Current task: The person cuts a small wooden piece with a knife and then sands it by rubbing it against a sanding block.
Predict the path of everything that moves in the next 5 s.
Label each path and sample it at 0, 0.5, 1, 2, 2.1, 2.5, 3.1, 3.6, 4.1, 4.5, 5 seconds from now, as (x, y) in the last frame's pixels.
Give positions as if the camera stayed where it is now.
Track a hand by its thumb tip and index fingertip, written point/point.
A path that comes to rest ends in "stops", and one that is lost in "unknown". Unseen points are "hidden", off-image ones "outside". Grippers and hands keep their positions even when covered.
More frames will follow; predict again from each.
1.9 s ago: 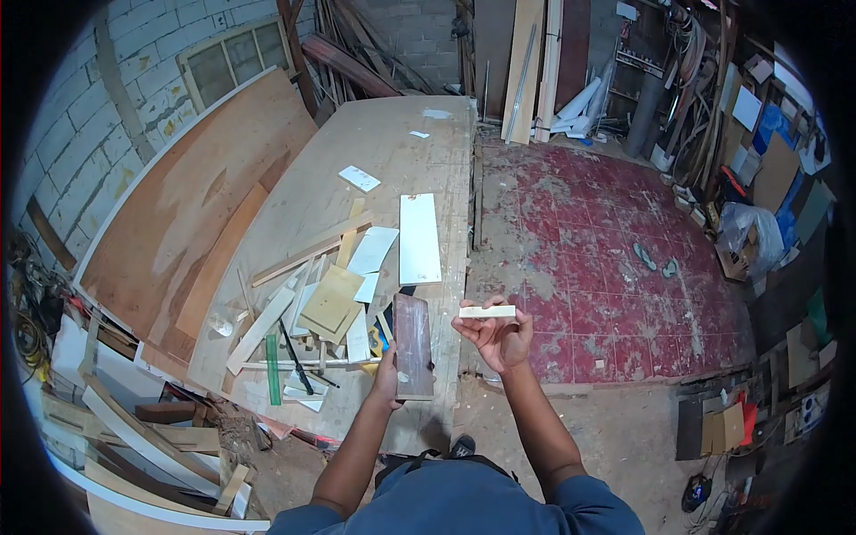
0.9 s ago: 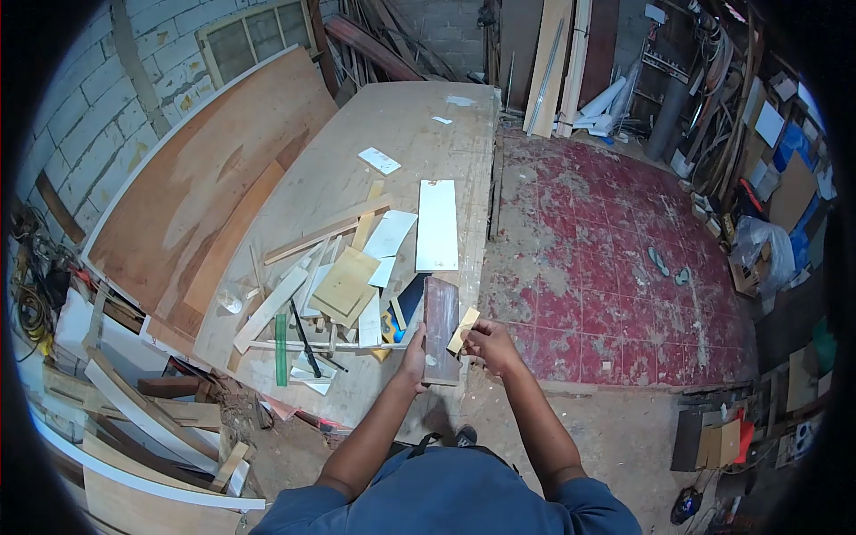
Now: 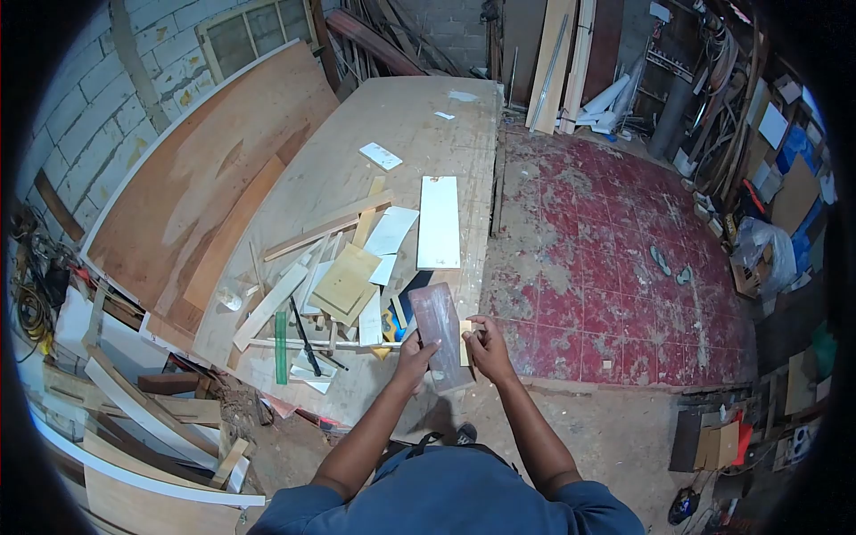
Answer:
small pale wooden piece: (465, 342) (475, 342) (487, 326) (490, 311) (487, 308) (483, 316) (493, 311) (477, 326) (494, 317) (484, 373) (443, 404)
reddish-brown sanding block: (440, 336) (421, 323) (433, 331) (430, 327) (430, 325) (428, 319) (438, 328) (424, 319) (434, 345) (399, 392) (386, 397)
left hand: (436, 338)/(438, 328) (413, 323)/(403, 313) (429, 334)/(419, 320) (429, 330)/(416, 313) (427, 328)/(415, 315) (427, 326)/(418, 312) (432, 332)/(422, 316) (428, 325)/(412, 310) (429, 349)/(422, 335) (394, 388)/(390, 385) (414, 399)/(418, 395)
right hand: (466, 334)/(469, 323) (477, 337)/(480, 321) (490, 315)/(493, 303) (491, 305)/(499, 291) (490, 301)/(497, 289) (488, 306)/(493, 295) (497, 303)/(500, 292) (481, 320)/(485, 311) (498, 310)/(503, 303) (485, 361)/(486, 354) (449, 398)/(445, 390)

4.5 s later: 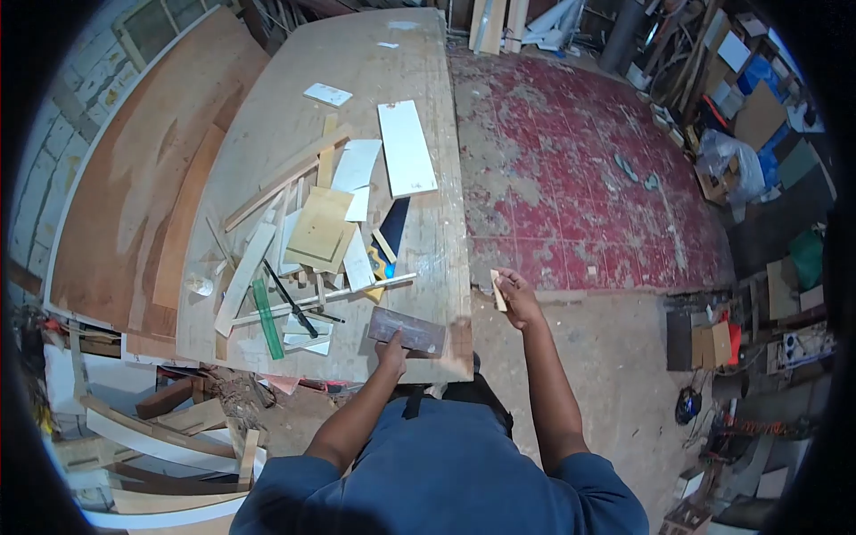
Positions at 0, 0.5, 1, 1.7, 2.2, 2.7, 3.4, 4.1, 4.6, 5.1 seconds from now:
small pale wooden piece: (498, 290) (461, 332) (448, 323) (431, 321) (429, 319) (428, 322) (439, 333) (436, 344) stops
left hand: (400, 328)/(394, 326) (429, 334)/(430, 330) (433, 325)/(434, 322) (420, 320)/(422, 320) (415, 322)/(421, 321) (422, 330)/(428, 322) (412, 345)/(415, 325) (409, 348)/(417, 327) (409, 347)/(416, 328) (413, 359)/(419, 330)
right hand: (497, 277)/(495, 270) (466, 325)/(458, 317) (456, 322)/(457, 318) (441, 317)/(442, 313) (442, 315)/(439, 308) (430, 318)/(431, 310) (438, 342)/(440, 334) (436, 354)/(438, 340) (434, 360)/(439, 339) (429, 359)/(438, 342)

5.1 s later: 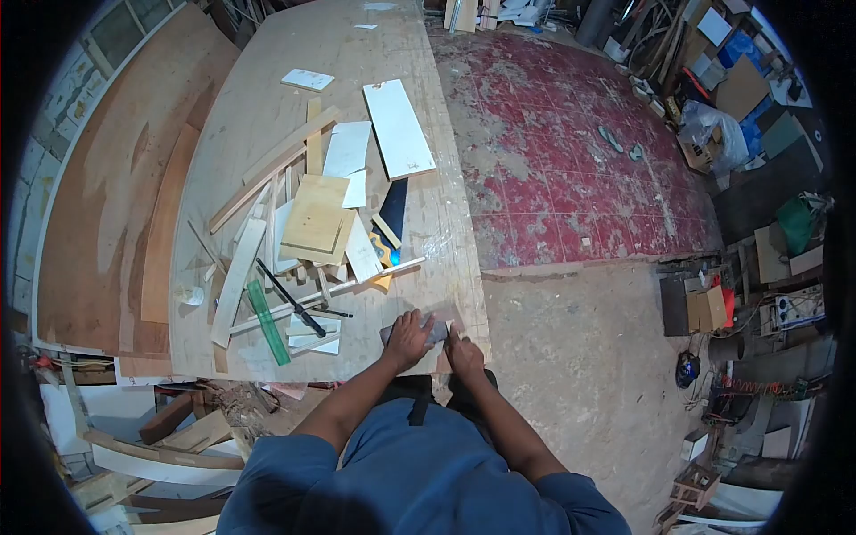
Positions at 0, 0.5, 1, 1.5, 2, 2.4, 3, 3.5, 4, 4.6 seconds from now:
small pale wooden piece: (452, 330) (456, 308) (448, 300) (445, 293) (451, 264) (457, 294) (462, 301) (465, 296) (477, 306) (463, 291)
reddish-brown sanding block: (415, 333) (419, 312) (415, 315) (413, 315) (413, 315) (416, 314) (419, 311) (421, 313) stops
left hand: (431, 347)/(435, 316) (434, 330)/(435, 297) (432, 330)/(435, 297) (432, 328)/(435, 297) (433, 329)/(436, 297) (433, 331)/(436, 298) (434, 329)/(436, 297) (440, 328)/(443, 295) (441, 329)/(443, 293) unknown
right hand: (448, 345)/(454, 327) (460, 317)/(459, 292) (453, 322)/(452, 293) (444, 289)/(449, 289) (449, 263)/(455, 256) (462, 295)/(469, 294) (457, 308)/(462, 301) (459, 298)/(464, 291) (470, 299)/(472, 298) (465, 295)/(470, 295)

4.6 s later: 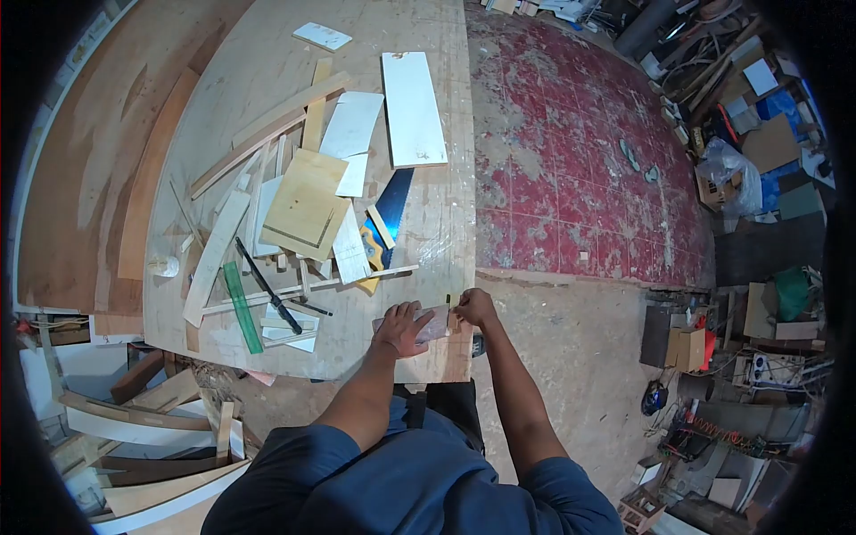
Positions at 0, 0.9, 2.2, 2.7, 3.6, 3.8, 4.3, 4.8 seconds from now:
small pale wooden piece: (453, 306) (449, 294) (463, 306) (452, 303) (434, 298) (449, 276) (465, 296) (457, 316)
right hand: (455, 311)/(460, 312) (455, 289)/(459, 287) (466, 305)/(468, 303) (458, 300)/(457, 297) (448, 296)/(448, 292) (452, 276)/(452, 269) (464, 295)/(465, 290) (457, 316)/(460, 309)

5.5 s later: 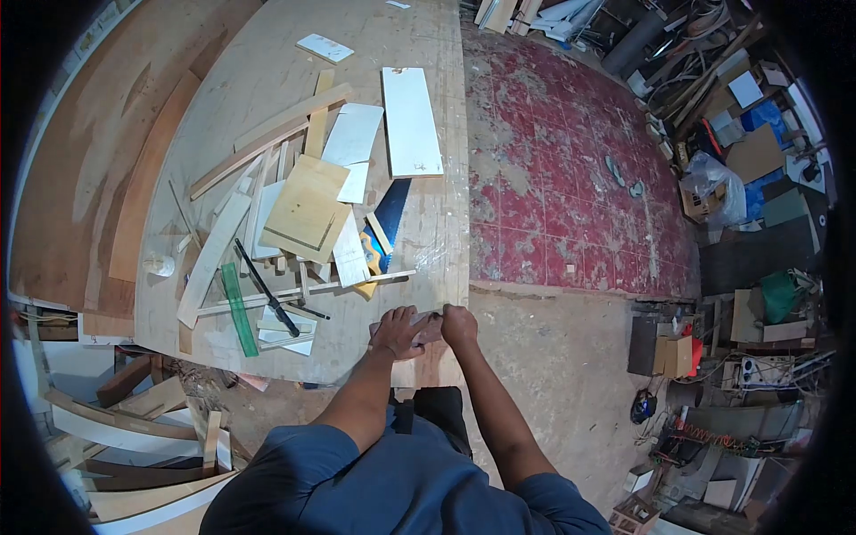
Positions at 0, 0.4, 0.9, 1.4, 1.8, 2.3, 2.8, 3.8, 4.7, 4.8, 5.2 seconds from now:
small pale wooden piece: (441, 318) (437, 321) (441, 335) (443, 329) (440, 327) (444, 329) (442, 325) (452, 320) stops
left hand: (420, 348)/(429, 316) (420, 347)/(428, 314) (420, 349)/(429, 314) (420, 348)/(429, 314) (420, 349)/(430, 316) (421, 349)/(430, 316) (420, 348)/(429, 315) (419, 350)/(429, 318) (452, 318)/(455, 310) stops
right hand: (445, 316)/(449, 311) (443, 314)/(446, 312) (449, 334)/(452, 329) (451, 335)/(453, 329) (447, 328)/(450, 323) (452, 328)/(454, 322) (447, 329)/(453, 324) (450, 329)/(450, 322) stops

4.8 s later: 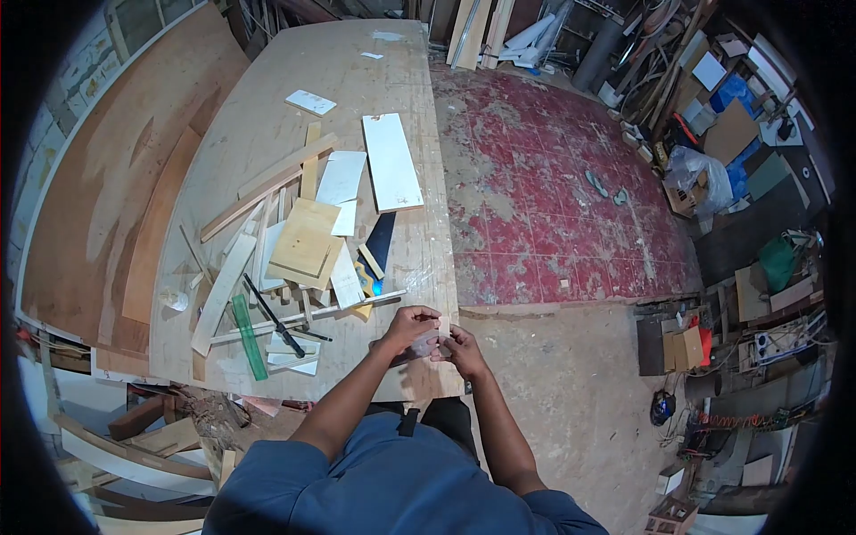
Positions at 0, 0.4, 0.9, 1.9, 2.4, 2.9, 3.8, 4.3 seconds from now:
left hand: (437, 324)/(438, 317) (436, 322)/(440, 315) (433, 320)/(436, 314) (420, 342)/(419, 341) (419, 343)/(420, 337) stops
right hand: (441, 338)/(436, 328) (441, 333)/(435, 331) (437, 338)/(449, 315) (440, 338)/(442, 328) (438, 334)/(440, 326) (439, 340)/(440, 332) (433, 336)/(437, 327) (438, 331)/(446, 328)

